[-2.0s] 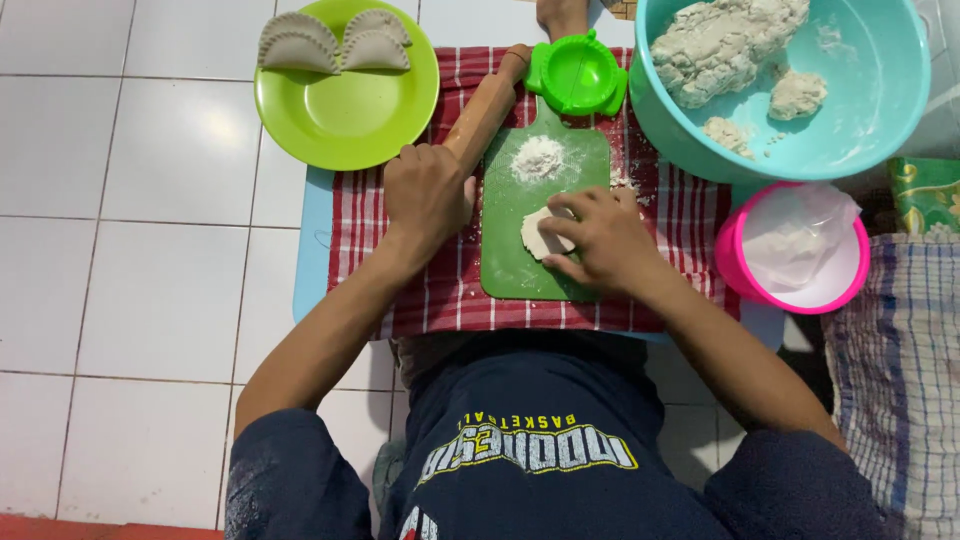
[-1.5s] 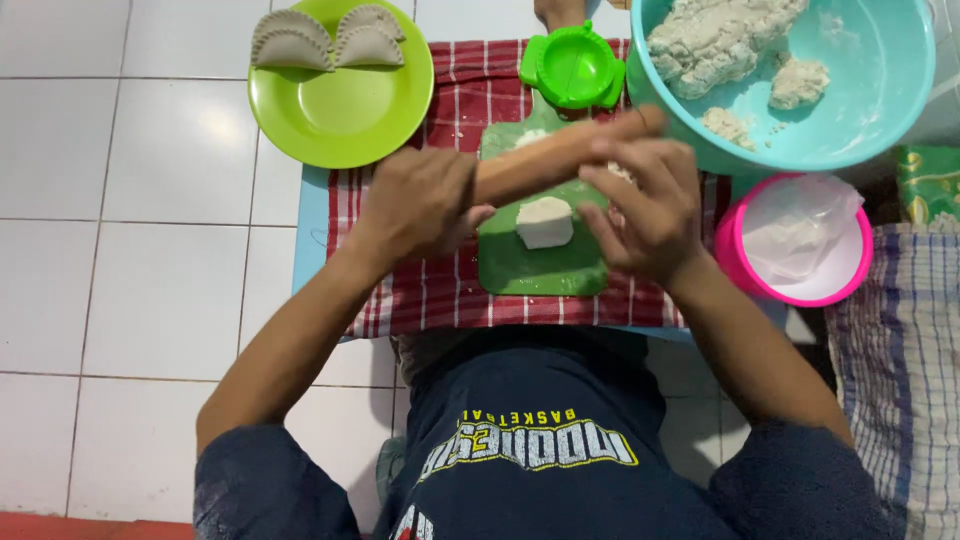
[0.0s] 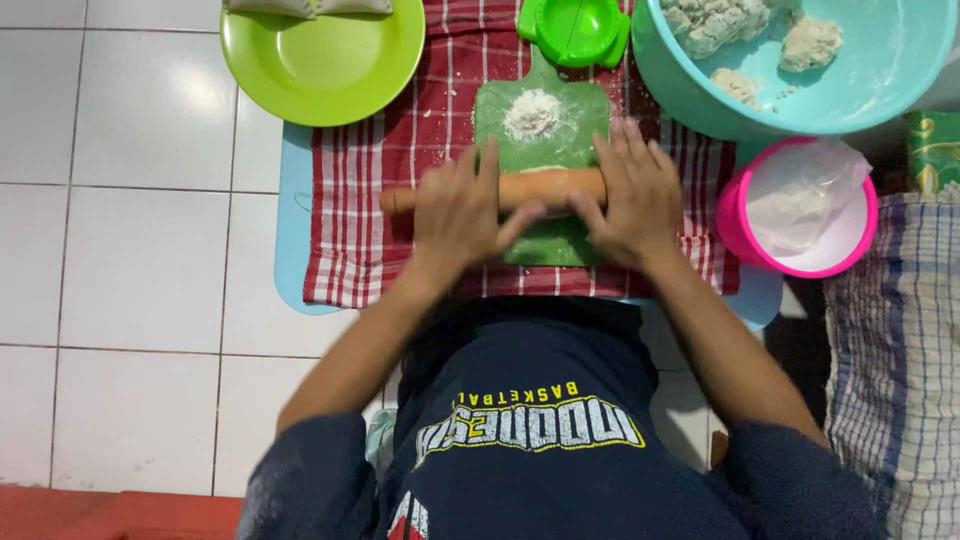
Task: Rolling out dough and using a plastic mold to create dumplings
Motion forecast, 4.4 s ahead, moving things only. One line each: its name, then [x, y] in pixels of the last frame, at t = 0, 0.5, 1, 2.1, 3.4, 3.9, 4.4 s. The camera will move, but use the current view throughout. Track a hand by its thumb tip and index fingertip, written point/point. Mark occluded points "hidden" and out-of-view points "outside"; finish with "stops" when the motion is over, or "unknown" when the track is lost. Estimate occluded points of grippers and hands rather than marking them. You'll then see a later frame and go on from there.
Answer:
wooden rolling pin: [518, 191] [520, 214] [515, 174] [514, 225] [515, 206] [522, 206] [528, 212]
flat piece of dough: [543, 171] [543, 171] [543, 171] [552, 208] [527, 181] [527, 177] [535, 182]
left hand: [546, 209]/[492, 140] [559, 265]/[497, 177] [551, 185]/[494, 142] [542, 288]/[510, 209] [514, 221]/[513, 178] [516, 224]/[515, 182] [519, 234]/[514, 188]
right hand: [573, 191]/[596, 132] [567, 231]/[599, 161] [559, 149]/[582, 86] [568, 252]/[595, 193] [536, 177]/[528, 177] [532, 172]/[526, 172] [536, 181]/[529, 184]

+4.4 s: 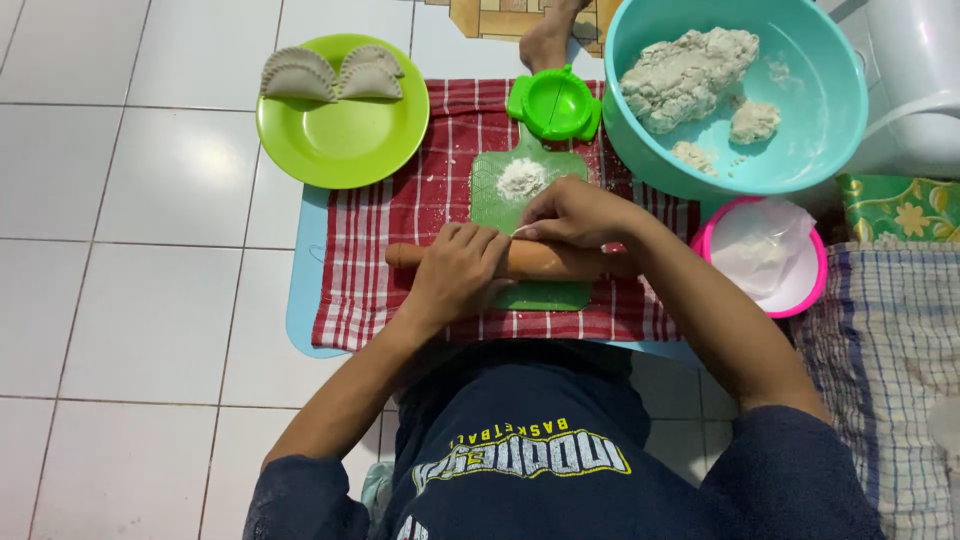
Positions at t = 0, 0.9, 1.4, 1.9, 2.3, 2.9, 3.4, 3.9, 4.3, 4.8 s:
wooden rolling pin: [518, 260] [481, 194] [507, 216] [508, 221] [501, 209] [506, 203] [502, 198] [498, 195] [496, 198] [505, 212]
flat piece of dough: [522, 233] [532, 213] [527, 236] stops
left hand: [510, 280]/[505, 239] [442, 232]/[439, 181] [496, 248]/[492, 200] [519, 231]/[487, 189] [487, 244]/[464, 243] [479, 235]/[467, 239] [477, 240]/[467, 236] [465, 236]/[466, 234] [473, 227]/[457, 219] [489, 238]/[478, 196]
right hand: [523, 233]/[518, 236] [551, 203]/[552, 191] [562, 181]/[567, 169] [561, 215]/[578, 177] [582, 231]/[586, 185] [574, 229]/[586, 189] [569, 226]/[587, 190] [566, 224]/[583, 184] [577, 224]/[580, 187] [549, 229]/[556, 185]

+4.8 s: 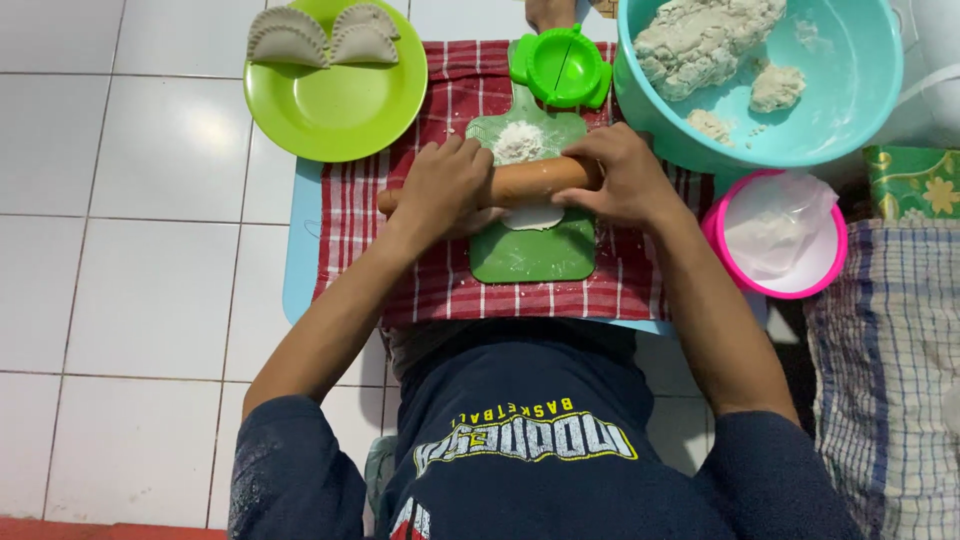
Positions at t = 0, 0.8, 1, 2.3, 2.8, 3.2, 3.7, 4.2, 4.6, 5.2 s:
wooden rolling pin: [509, 185] [509, 201] [517, 223] [510, 225] [501, 224] [492, 164] [514, 159] [450, 113] [444, 110] [461, 131]
flat piece of dough: [533, 213] [533, 213] [533, 213] [523, 196] [548, 189] [537, 213] [537, 195] [477, 170] [470, 171] [480, 185]
left hand: [492, 212]/[480, 167] [528, 201]/[480, 161] [544, 269]/[490, 189] [488, 215]/[493, 210] [472, 212]/[479, 200] [455, 193]/[426, 157] [495, 218]/[488, 214] [447, 180]/[438, 192] [443, 182]/[435, 197] [458, 192]/[452, 198]
right hand: [555, 203]/[563, 156] [557, 170]/[574, 127] [563, 221]/[588, 170] [538, 193]/[531, 196] [561, 158]/[560, 175] [575, 183]/[572, 190] [535, 154]/[536, 168] [533, 149]/[530, 142] [530, 161]/[534, 165] [535, 148]/[537, 151]

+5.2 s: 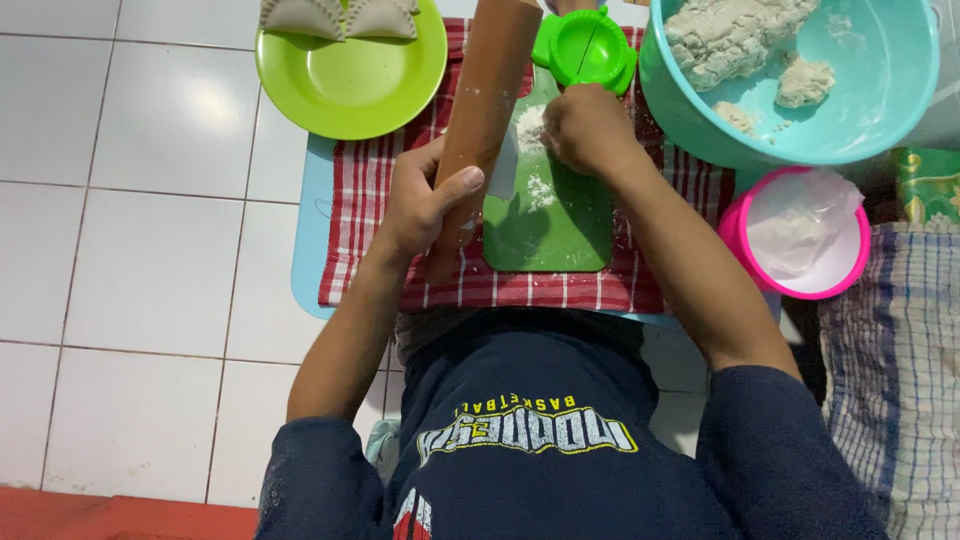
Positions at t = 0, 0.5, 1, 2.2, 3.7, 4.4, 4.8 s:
wooden rolling pin: [483, 108] [482, 111] [479, 111] [518, 133] [496, 147] [511, 149] [519, 168]
flat piece of dough: [504, 165] [501, 166] [496, 161] [552, 178] [557, 194] stops
left hand: [477, 172]/[469, 179] [479, 173]/[464, 186] [476, 169]/[465, 179] [516, 195]/[501, 208] [494, 202]/[476, 213] [499, 198]/[478, 161] [499, 199]/[498, 155]
right hand: [551, 131]/[553, 135] [553, 176]/[547, 170] [510, 265]/[532, 206] [561, 172]/[564, 163] [563, 155]/[570, 157] [500, 256]/[535, 231] [585, 142]/[591, 111]

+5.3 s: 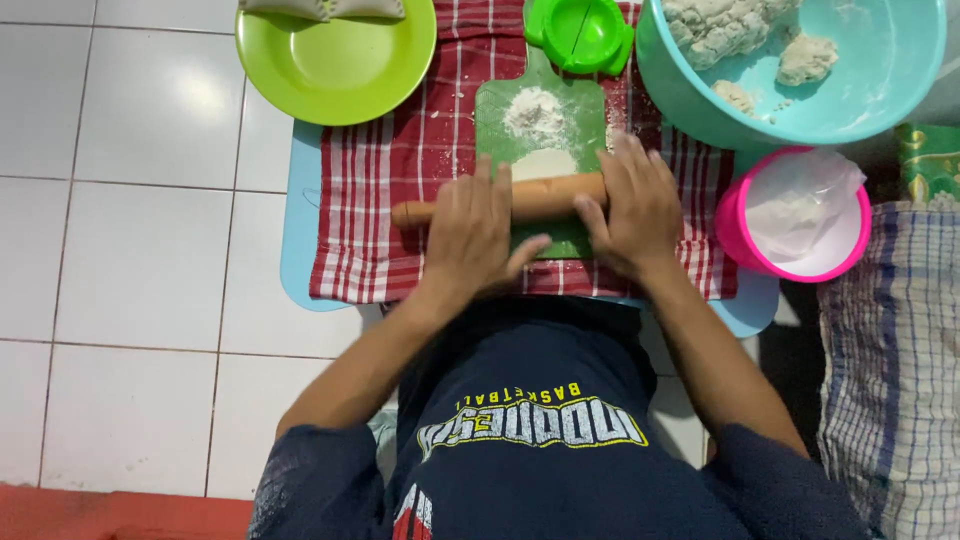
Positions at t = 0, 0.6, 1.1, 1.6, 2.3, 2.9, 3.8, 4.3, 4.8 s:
wooden rolling pin: [523, 199] [520, 202] [525, 205] [514, 162] [513, 173] [510, 158] [513, 161] [512, 154] [523, 222]
left hand: [554, 239]/[502, 163] [551, 238]/[494, 159] [557, 234]/[492, 184] [530, 153]/[485, 115] [530, 176]/[476, 129] [516, 139]/[469, 97] [521, 147]/[479, 102] [513, 126]/[475, 107] [540, 279]/[498, 209]
right hand: [579, 194]/[599, 146] [572, 193]/[598, 135] [589, 177]/[606, 127] [570, 113]/[591, 70] [570, 124]/[589, 77] [552, 94]/[573, 46] [558, 116]/[582, 66] [551, 108]/[581, 49] [579, 226]/[601, 171]

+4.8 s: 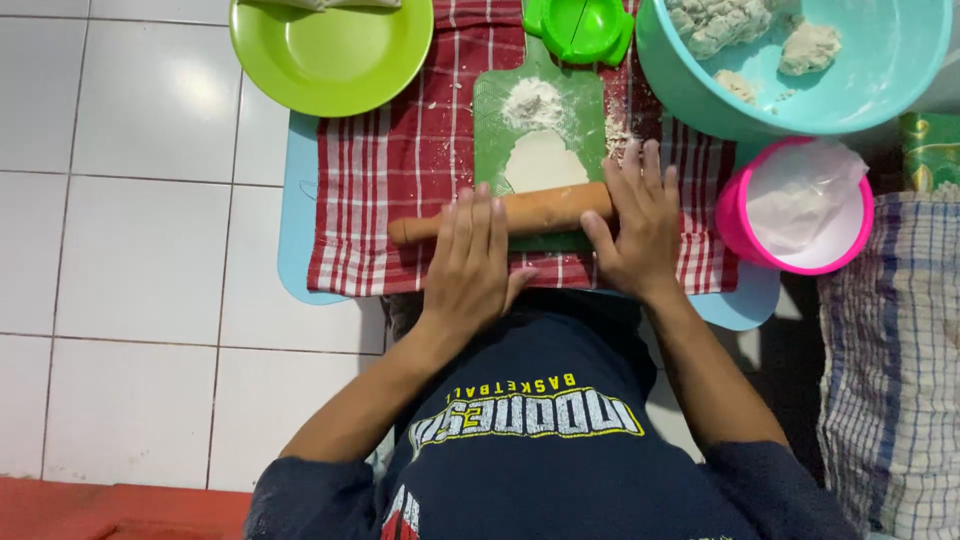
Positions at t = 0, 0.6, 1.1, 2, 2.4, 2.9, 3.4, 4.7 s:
wooden rolling pin: [523, 213] [493, 157] [473, 136] [509, 154] [519, 205] [515, 175] [512, 139] [508, 154]
flat piece of dough: [545, 172] [545, 172] [538, 196] [537, 183] [537, 183] [537, 183] [537, 183] [538, 170]
left hand: [541, 270]/[499, 200] [489, 208]/[464, 173] [468, 190]/[453, 165] [505, 184]/[485, 149] [551, 262]/[498, 170] [533, 188]/[485, 133] [518, 115]/[482, 80] [515, 141]/[477, 88]
right hand: [580, 218]/[603, 162] [623, 147]/[630, 123] [530, 149]/[526, 144] [578, 110]/[586, 97] [564, 208]/[602, 142] [563, 150]/[586, 85] [547, 88]/[581, 22] [550, 112]/[570, 52]

